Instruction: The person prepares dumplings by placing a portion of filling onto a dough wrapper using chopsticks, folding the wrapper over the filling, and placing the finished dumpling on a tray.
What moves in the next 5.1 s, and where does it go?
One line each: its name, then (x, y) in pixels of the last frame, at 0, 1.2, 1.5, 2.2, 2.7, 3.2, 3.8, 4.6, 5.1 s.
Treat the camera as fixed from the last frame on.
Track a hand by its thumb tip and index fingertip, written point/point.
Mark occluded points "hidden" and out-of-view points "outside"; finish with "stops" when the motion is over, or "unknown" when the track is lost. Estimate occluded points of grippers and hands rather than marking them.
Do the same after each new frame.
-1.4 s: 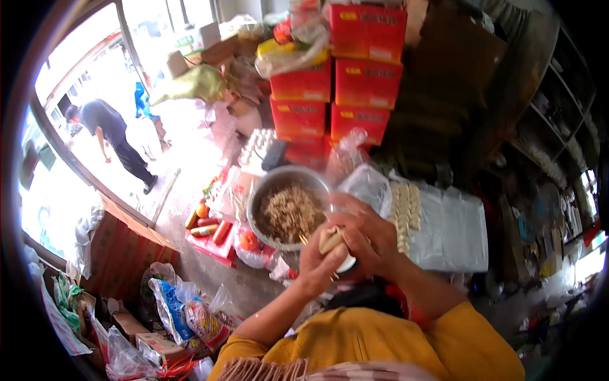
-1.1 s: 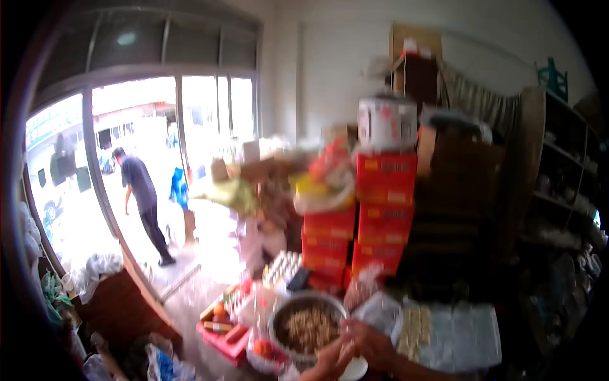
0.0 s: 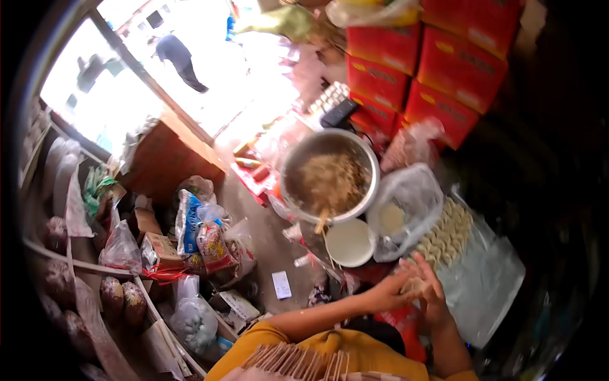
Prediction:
wooden chopsticks: (321, 225) (321, 225) (321, 225) (321, 225) (321, 225) (321, 225) (320, 222) (307, 191) (329, 191)
folded dumpling: (413, 286) (442, 259) (441, 260) hidden hidden hidden hidden hidden hidden
dumpling dough wrapper: hidden (388, 215) (388, 215) (394, 214) (407, 212) (377, 226) (341, 246) (280, 232) (277, 205)
left hand: (415, 292)/(415, 286) (380, 299)/(383, 287) (375, 284)/(378, 275) (391, 218)/(390, 217) (390, 215)/(391, 217) (372, 274)/(374, 266) (345, 252)/(342, 250) (275, 231)/(282, 221) (268, 198)/(279, 194)
right hand: (424, 281)/(412, 259) (440, 262)/(443, 256) (392, 226)/(393, 226) (400, 212)/(399, 214) (410, 206)/(407, 207) (382, 226)/(380, 221) (342, 244)/(338, 233) (308, 191)/(311, 191) (339, 186)/(337, 191)

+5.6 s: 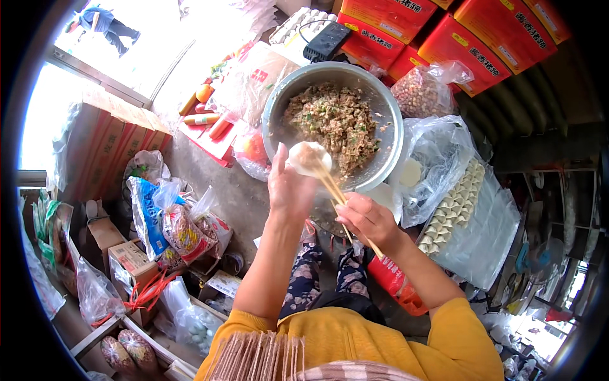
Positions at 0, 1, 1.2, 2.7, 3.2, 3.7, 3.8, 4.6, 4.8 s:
wooden chopsticks: (346, 208) (366, 203) (361, 201) (341, 193) stops
dumpling dough wrapper: (309, 159) (301, 163) (296, 162) (346, 213) (352, 206) (351, 190) (352, 191) (370, 211) (381, 228)
left hand: (278, 148)/(309, 142) (273, 158)/(294, 147) (271, 157)/(290, 146) (357, 226)/(366, 205) (366, 213)/(364, 180) (359, 200)/(353, 176) (359, 200)/(355, 176) (377, 225)/(376, 199) (386, 236)/(392, 226)
right hand: (342, 217)/(345, 209) (359, 200)/(363, 197) (356, 196)/(360, 193) (356, 211)/(356, 205) (364, 207)/(368, 201) (369, 223)/(378, 188) (370, 219)/(377, 186) (382, 213)/(372, 187) (403, 225)/(384, 201)

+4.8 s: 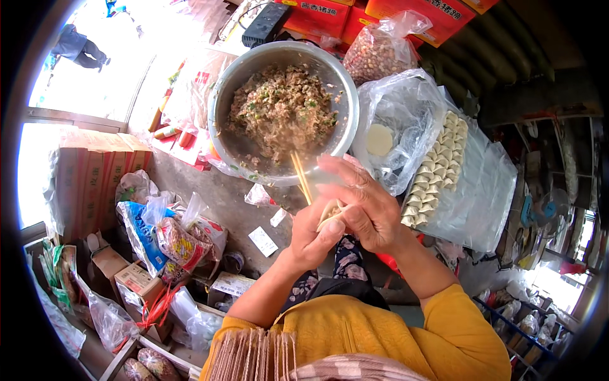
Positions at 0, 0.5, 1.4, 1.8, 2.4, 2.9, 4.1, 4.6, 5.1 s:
wooden chopsticks: (302, 178) (302, 178) (302, 178) (302, 178) (302, 178) (302, 178) (372, 145) (346, 149) (309, 152)
dumpling dough wrapper: (330, 213) (398, 203) (446, 194) (442, 191) hidden hidden hidden hidden hidden
dumpling dough wrapper: (379, 140) (379, 140) (379, 140) (379, 140) (379, 140) (376, 139) (306, 233) (269, 220) (279, 219)
left hand: (338, 221)/(349, 209) (426, 262)/(428, 253) (425, 220)/(422, 200) (412, 224)/(413, 208) (388, 203)/(385, 189) (382, 184)/(378, 174) (308, 231)/(298, 230) (263, 215)/(269, 198) (281, 214)/(285, 204)
right hand: (349, 209)/(326, 183) (429, 254)/(415, 234) (447, 199)/(452, 195) (442, 196)/(445, 193) (376, 149)/(375, 150) (382, 143)/(381, 142) (370, 140)/(363, 142) (335, 142)/(334, 141) (300, 153)/(298, 150)

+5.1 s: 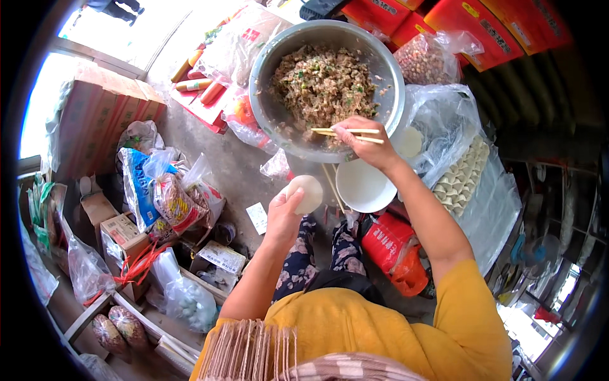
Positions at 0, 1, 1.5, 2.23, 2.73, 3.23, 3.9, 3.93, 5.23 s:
wooden chopsticks: (347, 134) (358, 127) (361, 131) (348, 134) (375, 126) (393, 143) (395, 180) (395, 180) (375, 155)
dumpling dough wrapper: (304, 194) (335, 186) (296, 180) (271, 185) (283, 165) (310, 154) (323, 147) (324, 148) (303, 152)
left hand: (304, 190)/(308, 181) (319, 186)/(329, 176) (273, 180)/(292, 165) (251, 186)/(272, 169) (249, 162)/(282, 150) (272, 142)/(310, 135) (289, 134)/(326, 131) (290, 134)/(326, 131) (274, 137)/(302, 135)
right hand: (339, 133)/(336, 130) (349, 125)/(348, 127) (357, 126)/(352, 126) (342, 132)/(339, 128) (379, 117)/(369, 119) (410, 135)/(393, 135) (394, 183)/(393, 174) (395, 179)/(393, 171) (367, 145)/(366, 142)

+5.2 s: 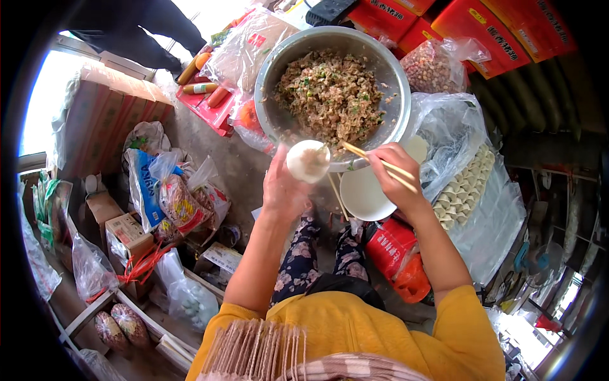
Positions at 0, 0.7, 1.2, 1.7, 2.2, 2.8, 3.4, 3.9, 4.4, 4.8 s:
wooden chopsticks: (380, 166) (412, 199) (411, 186) (422, 193) (373, 227) (349, 165) stops
dumpling dough wrapper: (308, 161) (331, 176) (345, 193) (326, 183) (325, 178) (316, 200) (354, 267) (350, 293) (395, 282) (417, 297)
left hand: (279, 145)/(308, 143) (299, 156)/(334, 159) (315, 164)/(356, 177) (291, 165)/(331, 164) (293, 163)/(329, 159) (276, 173)/(325, 175) (369, 286)/(384, 243) (377, 297)/(384, 288) (403, 286)/(421, 244) (393, 306)/(423, 248)
right hand: (372, 156)/(371, 152) (418, 193)/(409, 194) (420, 178)/(409, 180) (437, 185)/(424, 186) (369, 235)/(367, 230) (375, 198)/(361, 193) (368, 270)/(371, 263) (368, 299)/(373, 295) (422, 298)/(446, 271) (408, 334)/(460, 247)

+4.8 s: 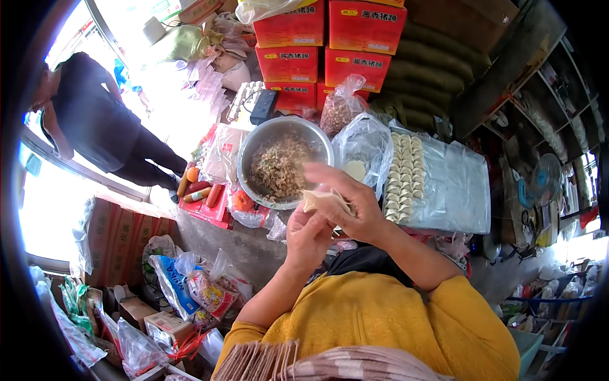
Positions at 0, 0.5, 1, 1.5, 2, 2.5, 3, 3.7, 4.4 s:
dumpling dough wrapper: (324, 202) (314, 210) (379, 209) (410, 207) (419, 207) (413, 201) hidden hidden hidden
dumpling dough wrapper: (354, 170) (354, 170) (354, 170) (354, 170) (354, 170) (354, 170) (354, 170) (361, 168) (378, 154)
left hand: (318, 213)/(324, 189) (314, 215)/(329, 204) (367, 233)/(373, 222) (407, 222)/(404, 196) (409, 234)/(399, 214) (382, 234)/(376, 222) (377, 232)/(373, 223) (358, 174)/(349, 175) (358, 175)/(354, 175)
right hand: (317, 209)/(314, 169) (322, 208)/(302, 186) (360, 226)/(344, 207) (412, 214)/(410, 194) (423, 208)/(424, 205) (415, 205)/(416, 202) (366, 175)/(366, 172) (366, 162)/(364, 163) (387, 146)/(381, 148)

